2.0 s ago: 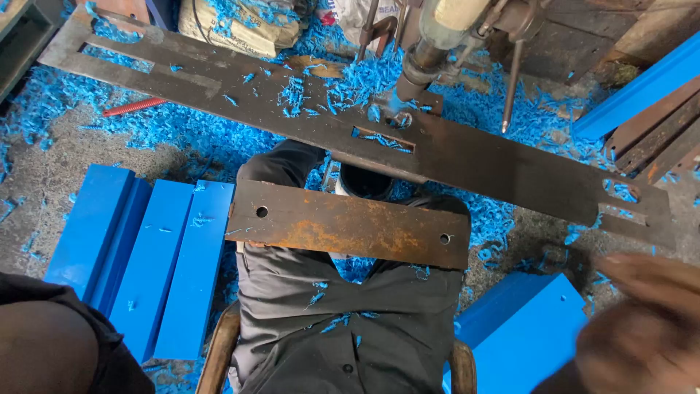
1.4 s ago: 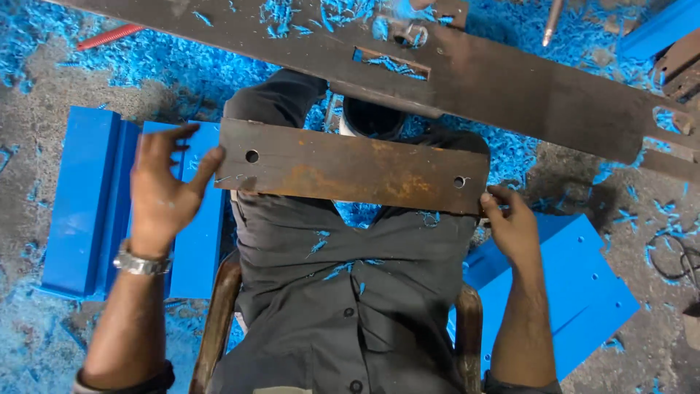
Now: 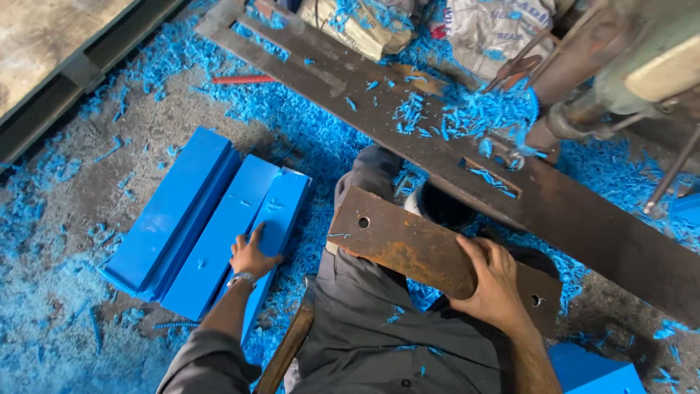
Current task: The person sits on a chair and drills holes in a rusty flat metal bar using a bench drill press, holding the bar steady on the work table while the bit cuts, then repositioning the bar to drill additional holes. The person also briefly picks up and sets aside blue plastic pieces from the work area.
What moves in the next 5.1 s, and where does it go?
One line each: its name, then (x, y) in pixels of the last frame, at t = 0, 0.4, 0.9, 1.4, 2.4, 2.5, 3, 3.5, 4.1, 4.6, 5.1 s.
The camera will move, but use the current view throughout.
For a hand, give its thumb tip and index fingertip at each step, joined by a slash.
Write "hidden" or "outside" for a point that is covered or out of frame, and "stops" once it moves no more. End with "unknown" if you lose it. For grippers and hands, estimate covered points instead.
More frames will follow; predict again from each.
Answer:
rusty flat metal bar with two holes: (437, 257) (497, 293) (565, 313) (508, 289) (454, 276) (455, 275) (457, 271) (435, 276) (404, 203) (405, 201) (413, 203)
blue plastic bar: (264, 250) (252, 243) (423, 286) (438, 294) hidden hidden hidden hidden hidden hidden hidden
drill press spoked feed handle: (673, 170) (673, 170) (673, 170) (673, 170) (673, 170) (673, 170) (673, 170) (673, 170) (673, 170) (676, 138) outside
left hand: (281, 258)/(261, 221) (261, 279)/(249, 224) (424, 320)/(469, 293) (410, 303)/(427, 260) (348, 233)/(343, 205) (350, 233)/(345, 204) (403, 262)/(407, 219) (440, 310)/(483, 268) (404, 239)/(432, 184) (404, 238)/(428, 183) (525, 296)/(586, 257)
right hand: (449, 297)/(462, 235) (496, 335)/(520, 271) (573, 393)/(628, 345) (524, 352)/(556, 297) (455, 315)/(470, 262) (455, 316)/(470, 262) (461, 323)/(486, 263) (520, 340)/(545, 333) (510, 223)/(530, 213) (628, 118)/(651, 111) (591, 133)/(632, 121)

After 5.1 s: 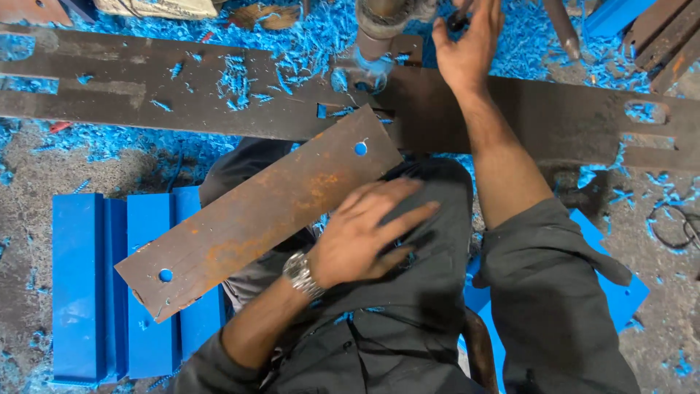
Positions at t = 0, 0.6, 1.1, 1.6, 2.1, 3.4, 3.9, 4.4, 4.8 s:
rusty flat metal bar with two holes: (265, 210) (265, 210) (265, 210) (265, 210) (265, 210) (267, 216) (282, 170) stops
drill press spoked feed handle: (556, 16) (465, 28) (495, 16) (495, 16) (495, 16) outside (539, 22) (512, 44) (493, 60)
left hand: (404, 259)/(431, 207) outside (417, 271)/(428, 220) (281, 52)/(268, 38) (257, 32)/(246, 29) (316, 235)/(319, 168) (333, 187)/(327, 116) (344, 165)/(324, 101) (345, 163)/(325, 98)
right hand: (440, 23)/outside (434, 37)/(457, 17) (463, 69)/(495, 47) (196, 265)/(131, 240) outside (591, 92)/(586, 106) unknown

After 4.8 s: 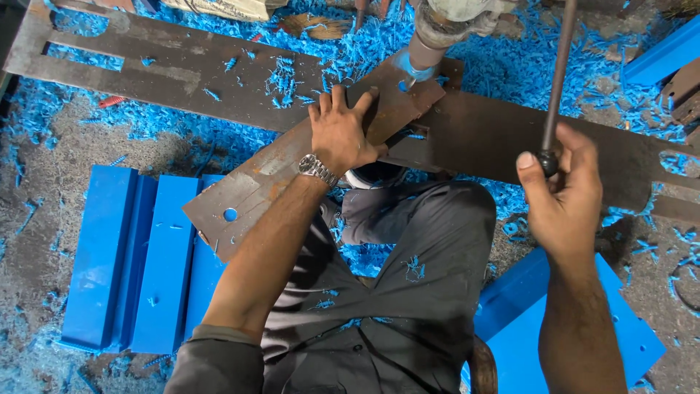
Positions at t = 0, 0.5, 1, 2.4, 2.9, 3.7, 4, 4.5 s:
rusty flat metal bar with two holes: (317, 150) (319, 149) (320, 151) (319, 153) (317, 154) (314, 154) (312, 157) (310, 163)
drill press spoked feed handle: (561, 66) (550, 63) (542, 64) (542, 52) (537, 51) (546, 22) (546, 9) (543, 12)
right hand: (527, 156)/(559, 135) (501, 146)/(500, 139) (494, 138)/(503, 139) (485, 124)/(502, 124) (481, 123)/(501, 121) (481, 107)/(501, 109) (474, 106)/(496, 107) (474, 98)/(498, 97)

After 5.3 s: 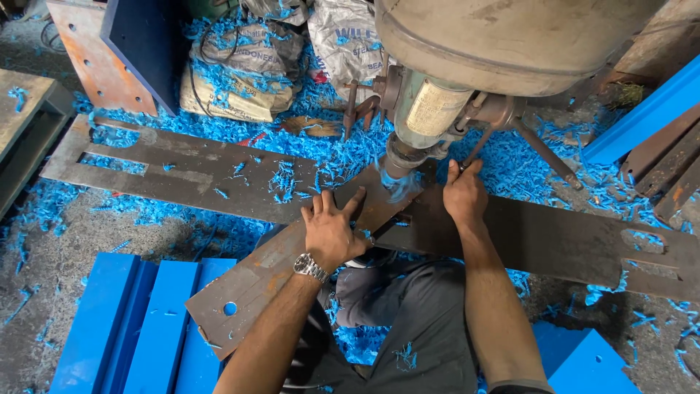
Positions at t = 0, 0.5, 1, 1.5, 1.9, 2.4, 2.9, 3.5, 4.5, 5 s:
drill press spoked feed handle: (498, 118) (497, 133) (491, 150) (497, 159) (497, 151) (493, 151) (496, 153) (496, 141) (508, 129) (516, 129)
right hand: (452, 162)/(473, 164) (452, 151)/(473, 154) (456, 138)/(476, 140) (467, 134)/(472, 123) (593, 2)/outside outside (632, 8)/outside (628, 27)/(594, 59) (638, 78)/(590, 123) (615, 148)/(566, 182)

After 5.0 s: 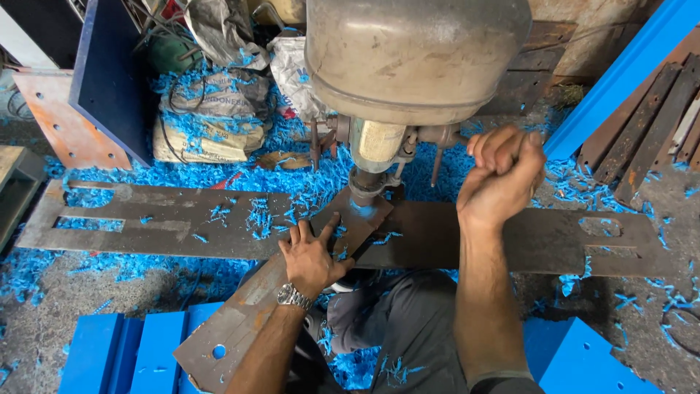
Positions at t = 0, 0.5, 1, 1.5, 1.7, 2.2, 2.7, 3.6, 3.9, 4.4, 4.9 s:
rusty flat metal bar with two holes: (291, 277) (292, 277) (293, 266) (280, 321) (275, 347) (278, 342) (276, 342) (301, 298) (302, 337) (281, 324) (283, 320)
drill press spoked feed handle: (446, 138) (445, 154) (444, 126) (454, 141) stops
left hand: (351, 268)/(334, 216) (350, 267)/(333, 215) (347, 259)/(330, 209) (340, 325)/(338, 268) (334, 359)/(342, 303) (328, 371)/(335, 314) (171, 392)/outside (263, 308)/(246, 255) (357, 299)/(349, 261) (350, 292)/(327, 255) (340, 316)/(331, 260)
right hand: (532, 144)/(502, 177) (531, 18)/(495, 19) (443, 163)/(430, 189) (414, 277)/(412, 279) (405, 285)/(408, 273) (396, 297)/(382, 296) (398, 300)/(387, 295) outside/(283, 381) (295, 373)/(295, 365) (298, 346)/(294, 346) (306, 341)/(306, 318)

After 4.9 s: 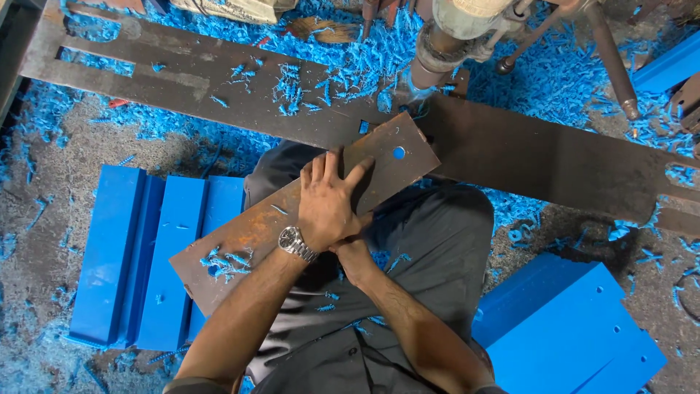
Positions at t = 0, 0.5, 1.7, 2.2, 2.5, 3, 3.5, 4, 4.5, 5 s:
rusty flat metal bar with two holes: (306, 210) (305, 214) (327, 174) (331, 158) stops
drill press spoked feed handle: (574, 13) (574, 13) hidden hidden hidden (595, 73) (567, 80) (567, 80) (558, 74) (559, 75)
left hand: (369, 218)/(371, 156) (368, 221)/(375, 160) (390, 184)/(396, 120) (394, 165)/(398, 101) (393, 163)/(394, 98) stops
right hand: (325, 235)/(328, 213) (486, 144)/(493, 135) unknown

